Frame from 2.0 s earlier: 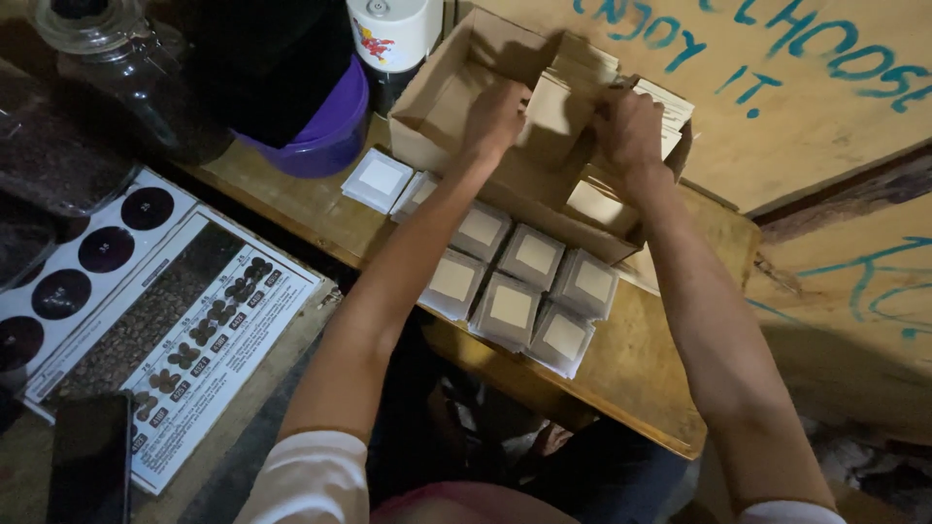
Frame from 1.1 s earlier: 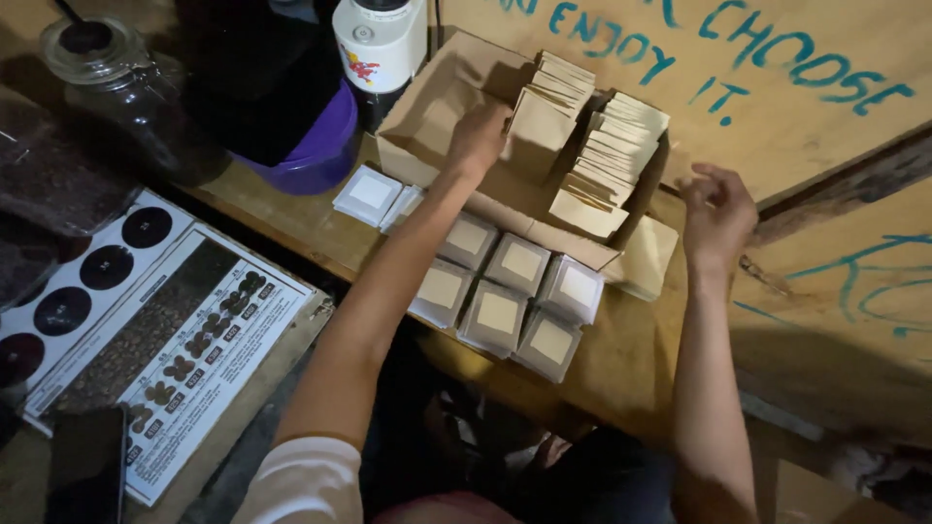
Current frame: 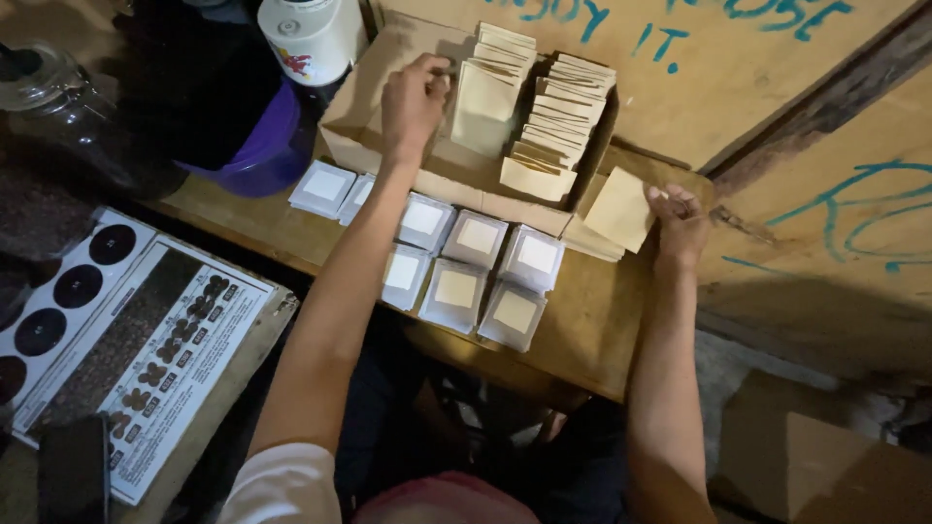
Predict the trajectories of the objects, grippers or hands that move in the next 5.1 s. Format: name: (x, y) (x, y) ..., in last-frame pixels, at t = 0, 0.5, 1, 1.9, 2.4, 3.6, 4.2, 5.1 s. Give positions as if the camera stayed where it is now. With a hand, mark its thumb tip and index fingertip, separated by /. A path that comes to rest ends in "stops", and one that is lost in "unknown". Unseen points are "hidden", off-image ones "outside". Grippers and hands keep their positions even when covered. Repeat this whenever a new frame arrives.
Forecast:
brown paper envelope: (620, 208) (596, 199) (536, 239) (518, 253) (509, 260) (508, 251) (506, 255) (506, 262)
left hand: (444, 82)/(448, 65) (573, 222)/(547, 176) (524, 228)/(514, 230) (488, 250)/(494, 254) (483, 260)/(481, 257) (482, 266)/(472, 254) (477, 261)/(468, 255) (472, 241)/(472, 238)
right hand: (650, 191)/(666, 190) (630, 187)/(633, 190) (559, 231)/(567, 199) (550, 231)/(570, 213) (546, 239)/(556, 228) (537, 242)/(538, 236) (542, 241)/(542, 234) (550, 244)/(536, 236)

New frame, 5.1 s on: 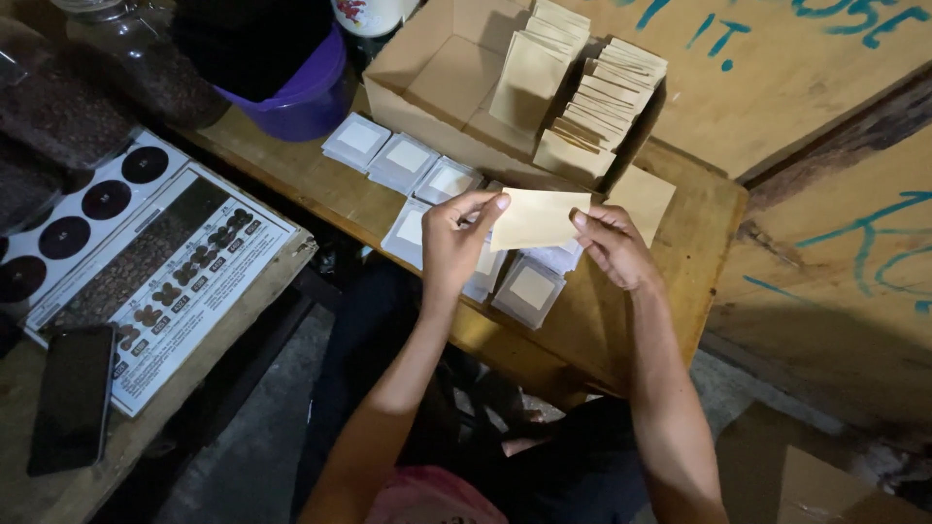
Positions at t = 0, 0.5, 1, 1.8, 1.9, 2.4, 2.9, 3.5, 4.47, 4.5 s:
brown paper envelope: (540, 220) (563, 185) (534, 199) (497, 202) (495, 200) (471, 207) (467, 216) (504, 241) (507, 234) (509, 234)
white drip coffee filter bag: (530, 290) (530, 290) (530, 290) (530, 290) (530, 290) (523, 289) (541, 316) (567, 273) (554, 255) (554, 255)
left hand: (508, 197)/(507, 196) (518, 202)/(496, 167) (574, 181)/(489, 153) (526, 178)/(466, 171) (523, 178)/(464, 171) (483, 182)/(439, 176) (472, 189)/(437, 184) (515, 215)/(477, 207) (529, 202)/(478, 207) (529, 203)/(479, 206)
right hand: (580, 221)/(566, 212) (597, 210)/(586, 175) (551, 252)/(542, 207) (593, 213)/(586, 183) (610, 201)/(608, 180) (519, 304)/(559, 302) (539, 324)/(570, 301) (569, 278)/(579, 272) (560, 266)/(572, 254) (561, 266)/(572, 255)

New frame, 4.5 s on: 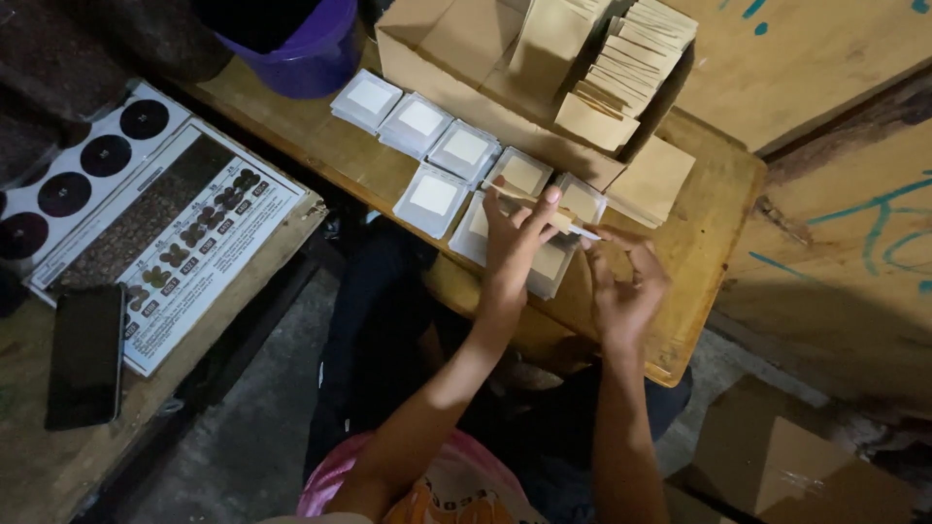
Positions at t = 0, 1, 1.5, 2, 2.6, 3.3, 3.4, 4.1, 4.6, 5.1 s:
brown paper envelope: (532, 207) (561, 212) (578, 160) (609, 112) (622, 88) outside outside (527, 42) stops
left hand: (559, 175)/(498, 177) (538, 176)/(528, 192) (565, 144)/(558, 137) (578, 92)/(574, 86) (585, 68)/(580, 61) outside outside (513, 18)/(521, 10) (508, 22)/(521, 14) (504, 25)/(513, 14)
right hand: (582, 241)/(594, 230) (576, 226)/(586, 214) (584, 148)/(598, 155) (609, 145)/(622, 133) (623, 127)/(639, 119) (651, 74)/(648, 80) (641, 42)/(645, 41) (590, 37)/(589, 46) (581, 47)/(584, 56) (576, 43)/(571, 35)

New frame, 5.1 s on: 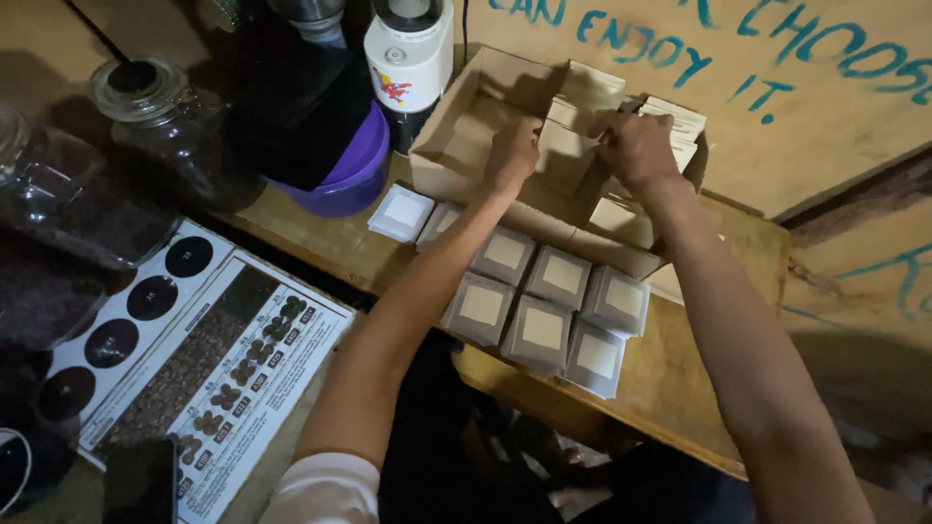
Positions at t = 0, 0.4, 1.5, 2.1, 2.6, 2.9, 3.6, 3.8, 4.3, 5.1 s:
brown paper envelope: (564, 157) (570, 168) (593, 169) (619, 181) (702, 269) stops
brown paper envelope: (667, 281) (667, 281) (667, 281) (695, 268) (746, 260) (683, 255) (630, 277) (623, 283) stops
left hand: (533, 137)/(538, 125) (540, 145)/(537, 132) (542, 186)/(561, 179) (589, 163)/(587, 161) (650, 177)/(633, 180) (724, 337)/(663, 258) (605, 293)/(593, 283) (591, 292)/(584, 286) (587, 294)/(585, 293) (581, 288)/(578, 288)
right hand: (603, 148)/(597, 141) (672, 139)/(669, 134) (765, 238)/(764, 220) (723, 236)/(743, 236) (770, 231)/(762, 241) (716, 224)/(720, 228) (663, 265)/(685, 229) (652, 276)/(673, 240) (644, 275)/(670, 264) (648, 279)/(658, 271)

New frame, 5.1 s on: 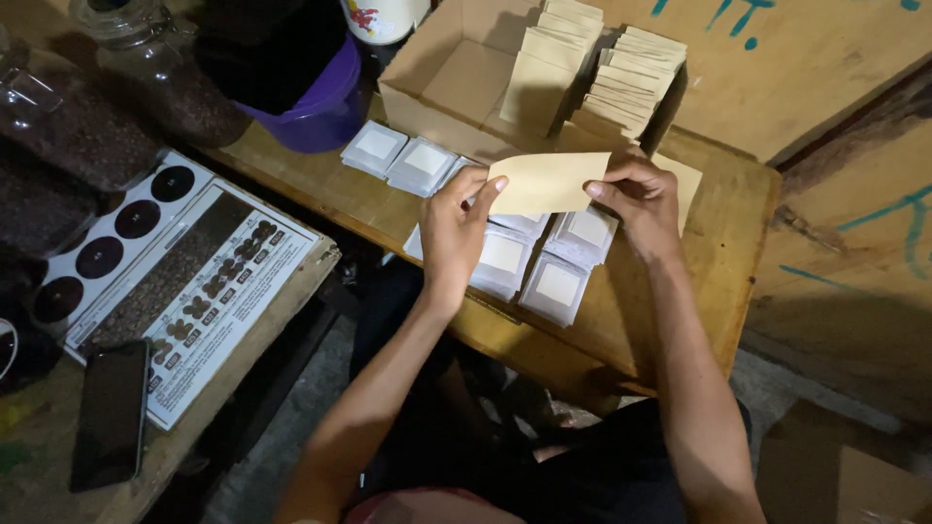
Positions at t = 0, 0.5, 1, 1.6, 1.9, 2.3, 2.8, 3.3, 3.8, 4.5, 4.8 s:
brown paper envelope: (548, 183) (544, 185) (553, 194) (567, 175) (570, 166) (560, 149) (506, 179) (465, 195) (455, 209) (463, 198) (467, 179)
white drip coffee filter bag: (556, 285) (556, 285) (556, 285) (556, 285) (556, 285) (556, 285) (556, 285) (556, 285) (554, 283) (572, 286) (588, 186)
left hand: (504, 181)/(504, 184) (514, 198)/(504, 191) (517, 184)/(515, 187) (522, 192)/(518, 169) (520, 177)/(514, 162) (547, 170)/(465, 140) (524, 177)/(442, 155) (475, 184)/(414, 167) (466, 202)/(416, 186) (466, 191)/(426, 182) (465, 165)/(432, 157)
right hand: (587, 188)/(598, 180) (586, 192)/(589, 171) (596, 208)/(580, 174) (632, 206)/(610, 168) (630, 205)/(607, 162) (595, 211)/(581, 154) (564, 235)/(554, 200) (615, 253)/(620, 252) (552, 299)/(587, 305) (583, 298)/(591, 285) (594, 186)/(611, 171)

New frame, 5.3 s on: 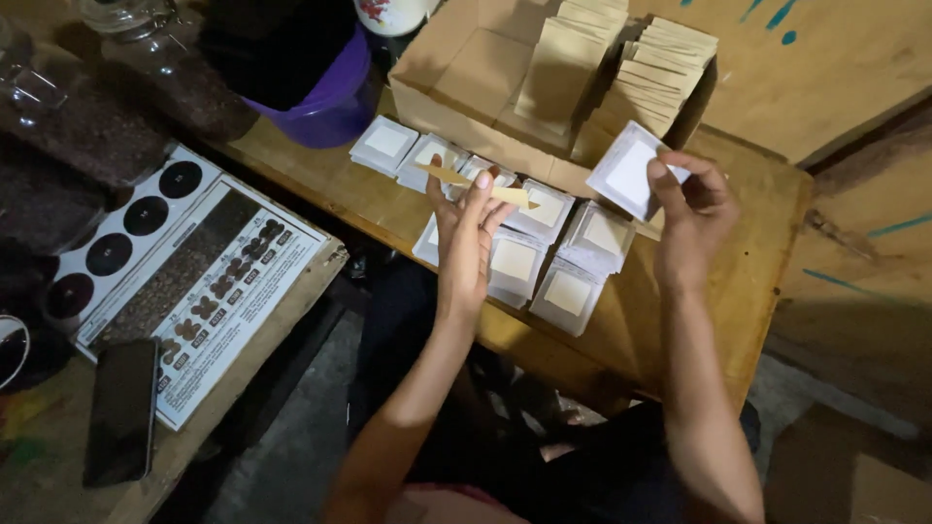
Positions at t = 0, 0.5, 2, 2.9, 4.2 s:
brown paper envelope: (476, 185) (477, 192) (494, 202) (520, 204) (514, 202)
white drip coffee filter bag: (636, 172) (576, 300) (562, 300) stops
left hand: (485, 176)/(435, 163) (474, 183)/(441, 170) (496, 195)/(455, 180) (525, 188)/(468, 176) (547, 207)/(450, 179)
right hand: (648, 162)/(662, 157) (593, 339)/(602, 308) (550, 272)/(566, 236) (549, 229)/(569, 217) (547, 224)/(554, 208)

